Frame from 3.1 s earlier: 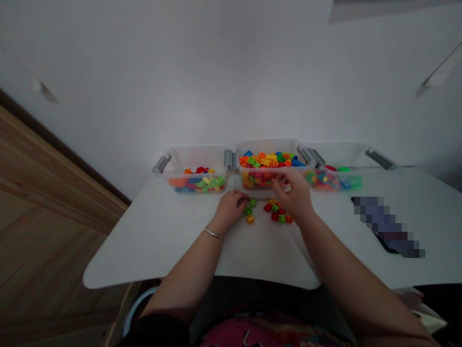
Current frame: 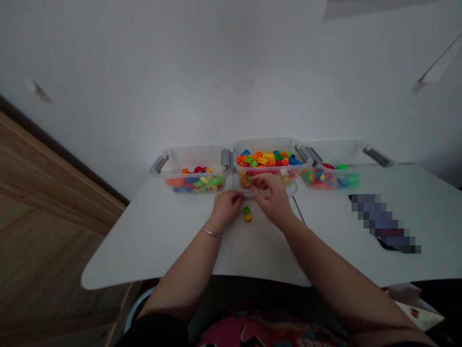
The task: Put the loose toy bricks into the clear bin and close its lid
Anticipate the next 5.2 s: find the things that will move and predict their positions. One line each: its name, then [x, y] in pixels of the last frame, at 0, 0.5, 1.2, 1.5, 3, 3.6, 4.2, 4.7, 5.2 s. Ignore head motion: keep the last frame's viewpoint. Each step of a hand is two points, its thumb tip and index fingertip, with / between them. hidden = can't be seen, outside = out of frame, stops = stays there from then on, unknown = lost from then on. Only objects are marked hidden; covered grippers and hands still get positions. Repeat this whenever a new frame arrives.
green toy brick: [246, 210] [246, 210] [251, 208] [267, 184] hidden hidden hidden hidden hidden
yellow toy brick: [248, 218] [248, 218] [248, 218] [248, 218] [248, 218] [246, 219] [246, 219] [255, 192] hidden
right hand: [254, 187]/[250, 182] [252, 210]/[241, 207] [253, 211]/[249, 205] [266, 190]/[268, 182] [266, 175]/[265, 165] [243, 225]/[246, 215] [247, 220]/[248, 216] [255, 194]/[256, 190] [262, 161]/[264, 159]

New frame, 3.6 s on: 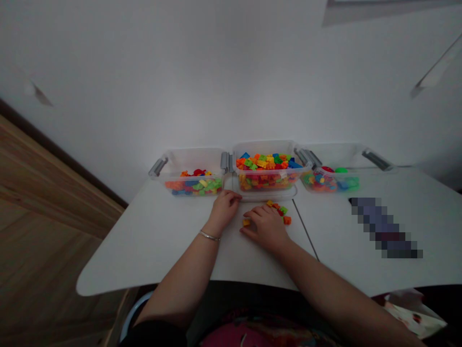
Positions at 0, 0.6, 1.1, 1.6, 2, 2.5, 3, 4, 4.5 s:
yellow toy brick: [246, 223] [246, 223] [255, 196] hidden hidden hidden hidden hidden hidden
red toy brick: [265, 210] [265, 210] [265, 210] [265, 210] [265, 210] [265, 210] [264, 212] [247, 148] hidden
left hand: [236, 200]/[241, 199] [235, 200]/[242, 198] [236, 200]/[242, 199] [236, 200]/[241, 198] [236, 200]/[241, 198] [252, 209]/[258, 205] [261, 217]/[265, 214] [246, 150]/[250, 147] [244, 149]/[251, 146]
right hand: [243, 229]/[246, 219] [247, 224]/[248, 219] [255, 198]/[256, 193] [262, 165]/[264, 162] [270, 164]/[268, 164] [282, 202]/[278, 201] stops

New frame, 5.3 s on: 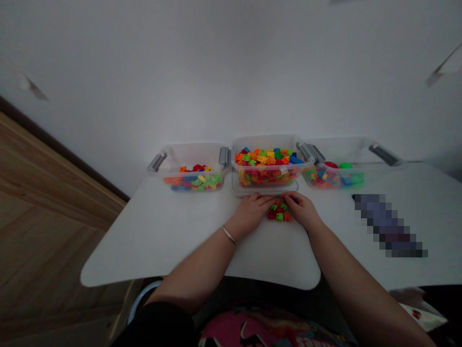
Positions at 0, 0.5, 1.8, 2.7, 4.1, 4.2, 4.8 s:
red toy brick: [271, 216] [271, 216] [271, 216] [271, 216] [271, 216] [269, 211] [260, 177]
left hand: [266, 209]/[275, 200] [262, 205]/[265, 204] [244, 152]/[242, 141] [249, 143]/[243, 124] [269, 216]/[270, 212] [267, 216]/[269, 211] [274, 200]/[280, 194]

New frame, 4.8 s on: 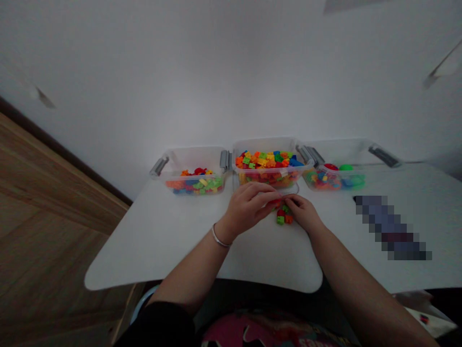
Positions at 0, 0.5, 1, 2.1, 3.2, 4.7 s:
red toy brick: [261, 180] [252, 148] hidden [252, 153] stops
green toy brick: [273, 208] [273, 208] [273, 208] hidden [248, 149] hidden
left hand: [274, 202]/[280, 196] [252, 153]/[256, 148] [251, 154]/[258, 154] [276, 210]/[277, 207] [250, 153]/[248, 144] [278, 185]/[282, 185]

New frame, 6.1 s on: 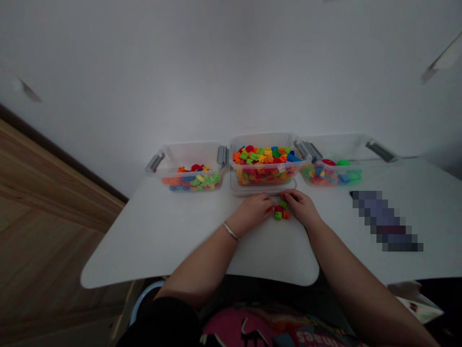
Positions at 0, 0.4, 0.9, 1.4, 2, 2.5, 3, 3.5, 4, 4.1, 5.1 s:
orange toy brick: [274, 202] [252, 177] [241, 144] hidden hidden hidden hidden hidden hidden hidden hidden
green toy brick: [284, 204] [284, 204] [284, 204] [284, 204] [283, 204] [289, 184] [269, 140] hidden hidden hidden hidden
left hand: [273, 210]/[275, 209] [257, 178]/[254, 176] [241, 144]/[244, 143] [251, 158]/[252, 150] [248, 202]/[254, 195] stops
right hand: [284, 194]/[281, 196] [284, 195]/[280, 195] [285, 194]/[281, 195] [284, 194]/[280, 195] [287, 208]/[277, 201] [289, 189]/[287, 181] [269, 139]/[270, 137] [274, 137]/[271, 138] [289, 180]/[283, 178] [284, 202]/[279, 199] [287, 210]/[282, 204]

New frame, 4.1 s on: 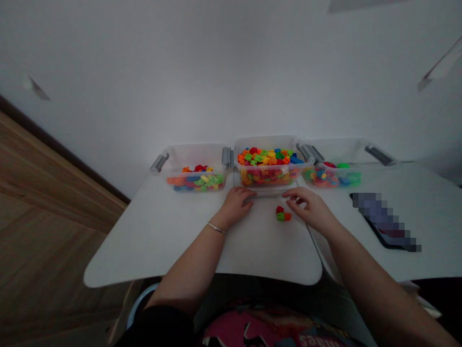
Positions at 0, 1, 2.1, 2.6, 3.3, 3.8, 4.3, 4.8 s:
red toy brick: [279, 209] [279, 209] [279, 209] [279, 209] [280, 208] [279, 208] [289, 152] [283, 150]
right hand: [289, 201]/[283, 198] [290, 210]/[285, 204] [277, 148]/[273, 144] [294, 164]/[288, 157] [286, 211]/[277, 203] [284, 210]/[277, 205] [291, 158]/[291, 151] [283, 151]/[283, 146]

